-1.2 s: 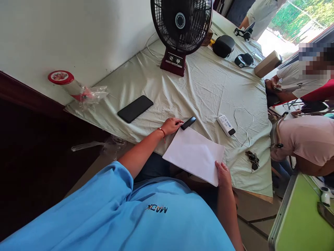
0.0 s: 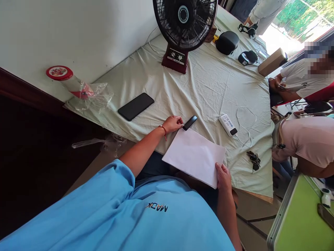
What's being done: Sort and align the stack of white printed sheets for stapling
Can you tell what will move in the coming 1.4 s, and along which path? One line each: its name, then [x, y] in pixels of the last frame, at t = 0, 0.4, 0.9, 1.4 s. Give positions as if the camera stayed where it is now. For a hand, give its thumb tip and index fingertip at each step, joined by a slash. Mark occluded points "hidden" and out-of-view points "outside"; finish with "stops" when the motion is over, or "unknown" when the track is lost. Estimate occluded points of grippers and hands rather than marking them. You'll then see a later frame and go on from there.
left hand: [182, 126]/[182, 125] [181, 125]/[187, 122] [185, 129]/[190, 124] [180, 128]/[189, 125]

